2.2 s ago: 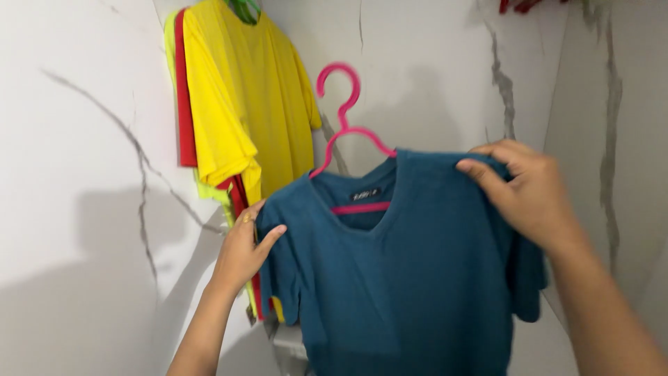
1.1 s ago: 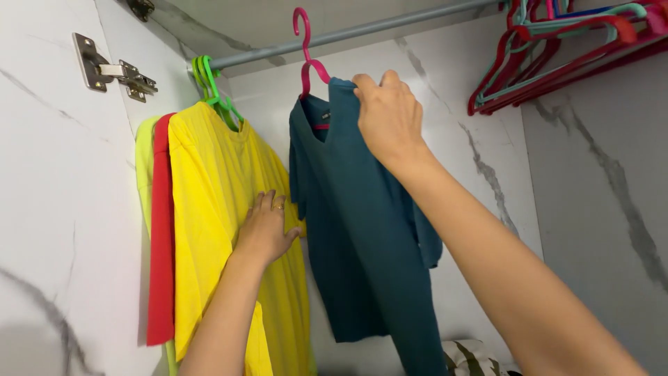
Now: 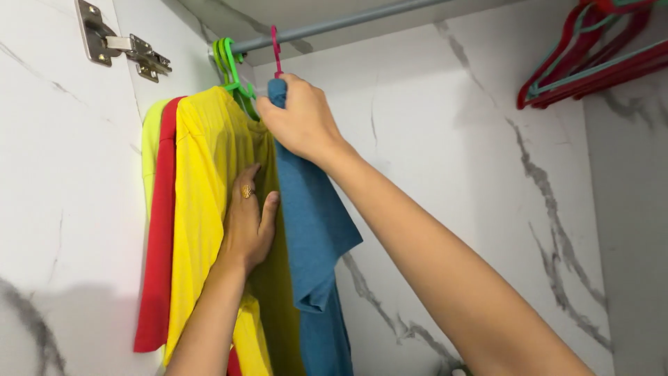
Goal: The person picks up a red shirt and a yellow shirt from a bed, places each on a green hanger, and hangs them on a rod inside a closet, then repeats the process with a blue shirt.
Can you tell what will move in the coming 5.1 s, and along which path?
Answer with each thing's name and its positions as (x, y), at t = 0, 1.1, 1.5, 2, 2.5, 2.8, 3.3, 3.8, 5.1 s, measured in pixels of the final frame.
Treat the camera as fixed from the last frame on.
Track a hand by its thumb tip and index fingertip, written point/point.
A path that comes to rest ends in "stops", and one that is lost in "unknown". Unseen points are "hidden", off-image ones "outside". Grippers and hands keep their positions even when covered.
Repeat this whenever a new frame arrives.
blue V-neck t-shirt: (316, 240) (282, 264) (275, 270) (295, 315) hidden hidden hidden hidden hidden
pink plastic hanger: (279, 71) (261, 89) (261, 89) hidden hidden hidden hidden hidden hidden
left hand: (273, 192)/(254, 163) (238, 222)/(220, 204) (195, 253)/(196, 220) outside unknown
right hand: (263, 101)/(278, 96) (238, 170)/(251, 144) (220, 206)/(227, 174) outside unknown

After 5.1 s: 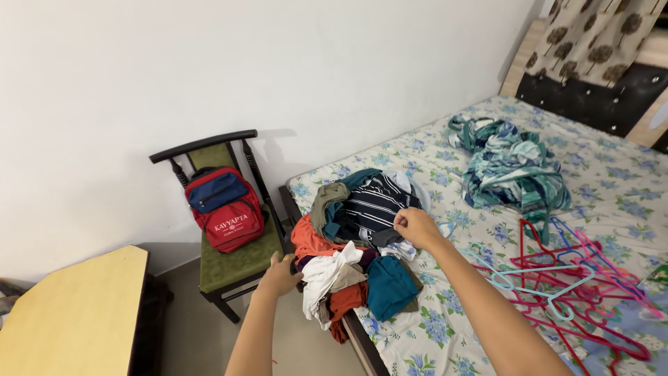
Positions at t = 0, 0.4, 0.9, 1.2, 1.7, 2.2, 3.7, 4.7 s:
crumpled teal garment: (390, 286) (390, 286) (390, 286) (373, 265) (376, 264) (377, 253) (410, 215) (426, 240)
left hand: (301, 279)/(291, 256) (315, 243)/(312, 232) (348, 252)/(347, 245) (357, 261)/(360, 253) (359, 263)/(362, 256) (363, 252)/(365, 244) (417, 184)/(410, 196) (422, 232)/(417, 231)
right hand: (397, 230)/(398, 227) (392, 221)/(395, 219) (394, 262)/(397, 260) (393, 266)/(395, 262) (387, 261)/(397, 262) (387, 250)/(399, 256) (414, 187)/(421, 185) (470, 257)/(472, 261)

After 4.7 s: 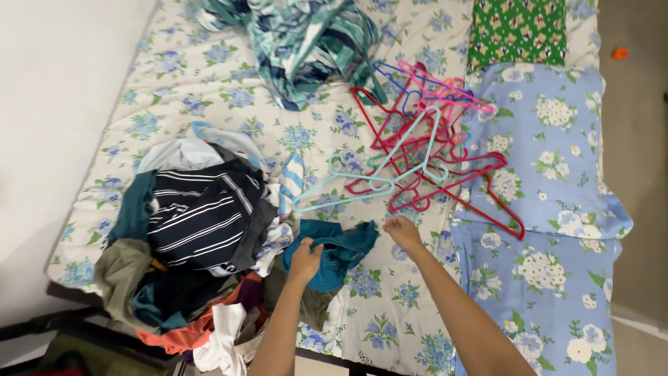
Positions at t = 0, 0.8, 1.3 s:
crumpled teal garment: (332, 251) (336, 231) (325, 235)
dark pink plastic hanger: (426, 182) (442, 184) (418, 174)
left hand: (321, 245)/(314, 243) (346, 236)/(339, 235) (315, 223)/(324, 224)
right hand: (384, 226)/(387, 224) (420, 226)/(422, 215) (418, 177)/(427, 179)

